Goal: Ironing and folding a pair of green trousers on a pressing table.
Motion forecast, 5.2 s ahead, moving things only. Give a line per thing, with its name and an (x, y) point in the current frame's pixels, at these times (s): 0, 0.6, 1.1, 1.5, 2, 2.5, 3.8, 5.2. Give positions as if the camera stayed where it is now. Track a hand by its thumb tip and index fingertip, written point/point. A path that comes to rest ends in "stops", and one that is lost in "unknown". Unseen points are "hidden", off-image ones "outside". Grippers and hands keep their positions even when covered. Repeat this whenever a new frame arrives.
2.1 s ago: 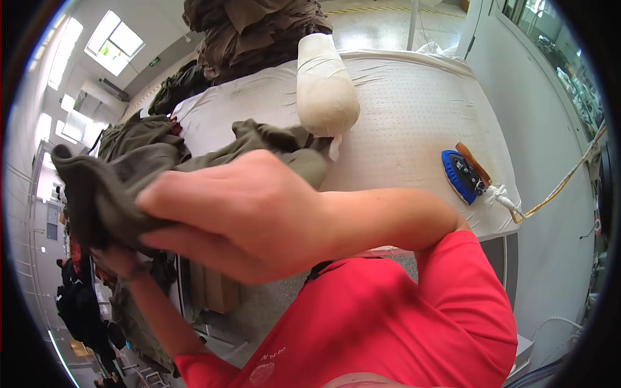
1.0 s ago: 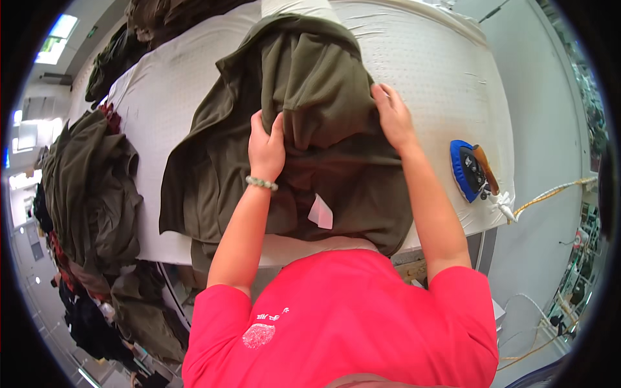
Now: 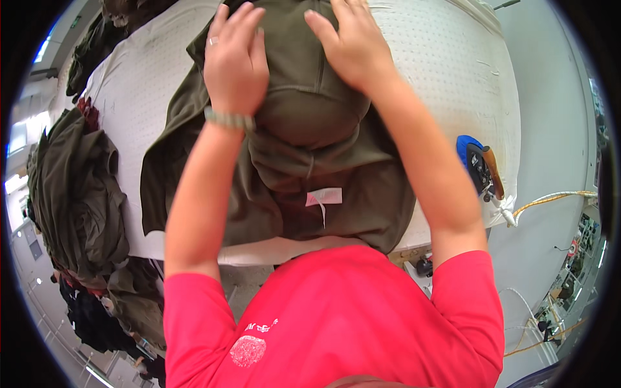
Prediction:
olive green garment: (286, 131) (275, 127) (283, 140) (283, 140) (283, 140) (283, 140) (206, 168) (304, 152)
blue steam iron with wooden handle: (478, 168) (475, 162) (452, 160) (292, 111) (414, 133) (452, 142) stops
left hand: (271, 36)/(262, 6) (366, 119)/(361, 75) (275, 113)/(252, 83) (212, 190)/(204, 162) (236, 126)/(230, 95) (299, 39)/(268, 9) unknown
right hand: (312, 17)/outside (472, 161)/(495, 146) (457, 163)/(461, 164) (277, 92)/(297, 67) (428, 136)/(435, 119) (368, 67)/(396, 39) (339, 101)/(367, 75) (337, 98)/(370, 63)

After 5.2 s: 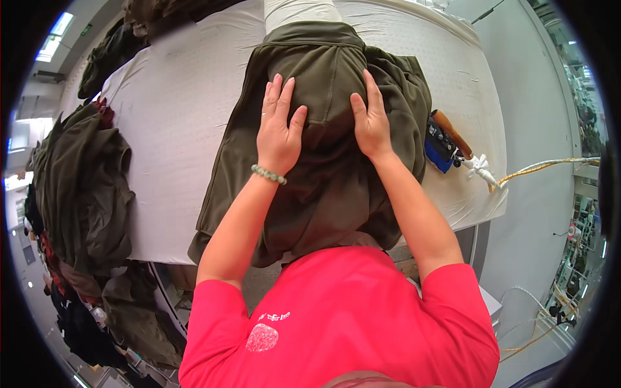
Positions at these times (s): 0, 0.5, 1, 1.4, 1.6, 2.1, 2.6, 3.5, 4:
olive green garment: (315, 150) (326, 145) (349, 134) (349, 134) (349, 134) (349, 134) (349, 134) (349, 134) (323, 135)
left hand: (305, 108)/(295, 84) (306, 41)/(300, 22) (398, 244)/(415, 231) (392, 234)/(409, 221) (388, 232)/(398, 214) (381, 236)/(386, 208) (392, 228)/(401, 209) (302, 97)/(302, 74) (322, 97)/(315, 67)
right hand: (345, 97)/(369, 71) (329, 38)/(345, 26) (457, 219)/(468, 215) (441, 237)/(453, 231) (356, 288)/(361, 284) (327, 300)/(342, 297) (334, 300)/(340, 299) (372, 122)/(378, 98) (336, 109)/(364, 74)

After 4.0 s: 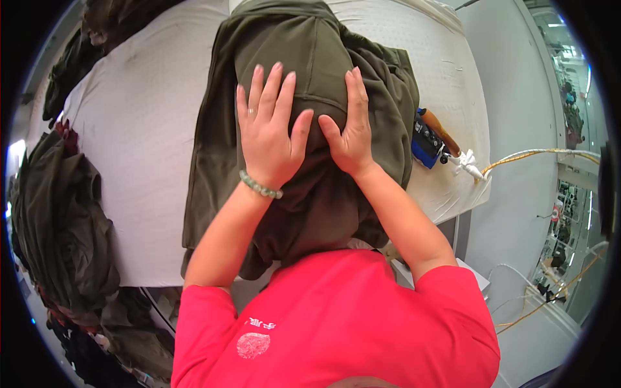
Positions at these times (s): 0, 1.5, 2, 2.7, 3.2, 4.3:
blue steam iron with wooden handle: (430, 138) (361, 108) (442, 142) (445, 145) stops
left hand: (307, 111)/(297, 76) (200, 173)/(199, 153) (272, 44)/(240, 27) (285, 43)/(244, 28) (282, 45)/(247, 30) (285, 65)/(268, 48)
right hand: (321, 122)/(352, 78) (390, 111)/(398, 95) (445, 139)/(453, 136) (332, 74)/(335, 44) (322, 75)/(327, 45) (359, 7)/(360, 3)

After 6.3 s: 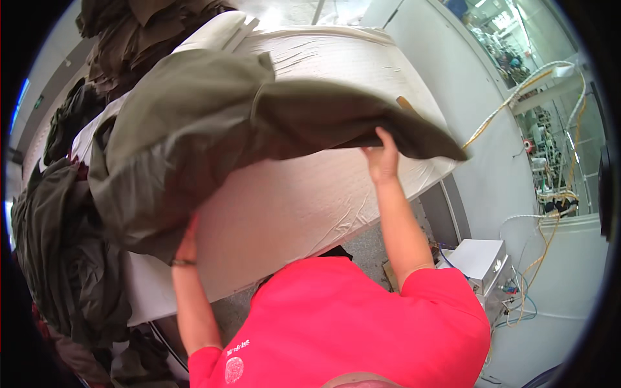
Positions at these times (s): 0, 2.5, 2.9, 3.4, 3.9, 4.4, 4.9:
olive green garment: (204, 126) (211, 194) (219, 175) (219, 147) (232, 182) (262, 185) (197, 161)
blue steam iron with wooden handle: (406, 105) (406, 105) (406, 105) (406, 105) (400, 119) stops
left hand: (165, 219)/(165, 201) (185, 224)/(170, 222) (205, 229)/(201, 233) (89, 236)/(90, 223) (214, 213)/(216, 217) (196, 237)/(196, 236) (82, 192)/(92, 180)
right hand: (381, 128)/(378, 120) (371, 155)/(376, 150) (392, 184)/(387, 176) (426, 114)/(418, 103) (405, 119)/(411, 99) (405, 133)/(396, 130) (420, 60)/(406, 59)

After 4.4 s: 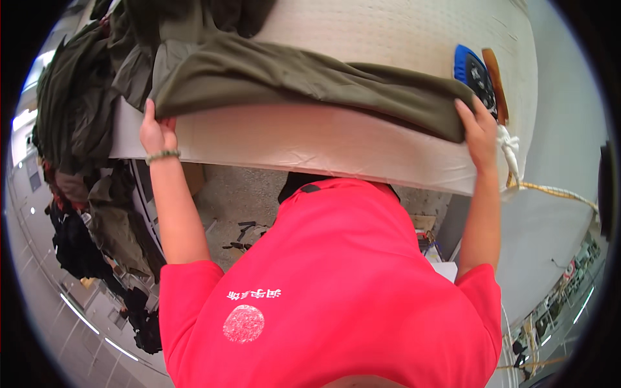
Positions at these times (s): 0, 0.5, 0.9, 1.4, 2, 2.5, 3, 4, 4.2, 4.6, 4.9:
olive green garment: (223, 68) (112, 53) (227, 82) (211, 93) (221, 89) (215, 86) (210, 75) (212, 79) (211, 82) (210, 97) (208, 104)
left hand: (149, 104)/(155, 101) (69, 69)/(79, 56) (174, 130)/(164, 124) outside (220, 63)/(215, 56) (217, 63)/(216, 54) (263, 70)/(268, 61) (280, 62)/(276, 57) (275, 60)/(268, 55) (229, 62)/(223, 57) (227, 61)/(221, 56)
right hand: (459, 104)/(452, 92) (539, 26)/(519, 10) (439, 126)/(450, 116) (431, 107)/(426, 112) (433, 103)/(427, 107) (432, 107)/(429, 112) (391, 89)/(400, 82) (359, 78)/(365, 74) (339, 74)/(344, 69) (279, 69)/(285, 63) (268, 78)/(277, 65)

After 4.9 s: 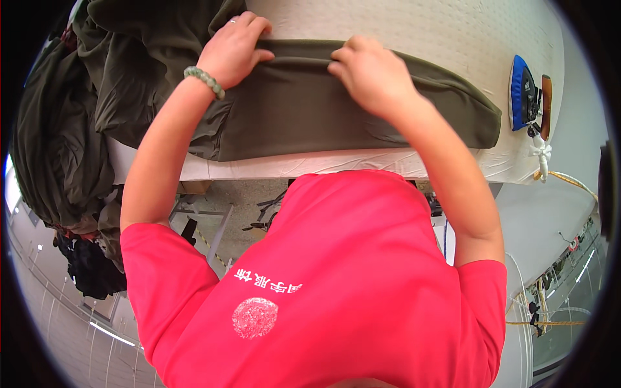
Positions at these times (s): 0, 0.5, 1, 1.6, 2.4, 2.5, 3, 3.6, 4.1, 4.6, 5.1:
olive green garment: (228, 97) (246, 74) (272, 79) (267, 80) (257, 82) (257, 82) (257, 82) (257, 82) (255, 92) stops
left hand: (268, 50)/(259, 44) (318, 68)/(332, 52) (356, 76)/(368, 52) (411, 75)/(408, 54) (458, 116)/(469, 90) (425, 98)/(426, 63) (400, 119)/(401, 98) (382, 69)/(384, 55) (370, 51)/(368, 36) (331, 70)/(334, 41) (354, 110)/(354, 90)
right hand: (333, 74)/(339, 56) (374, 92)/(383, 60) (510, 149)/(512, 117) (481, 116)/(473, 103) (459, 128)/(472, 103) (456, 124)/(470, 97) (435, 120)/(435, 104) (378, 132)/(380, 95) (417, 61)/(420, 47) (394, 96)/(407, 62) (382, 113)/(381, 88)

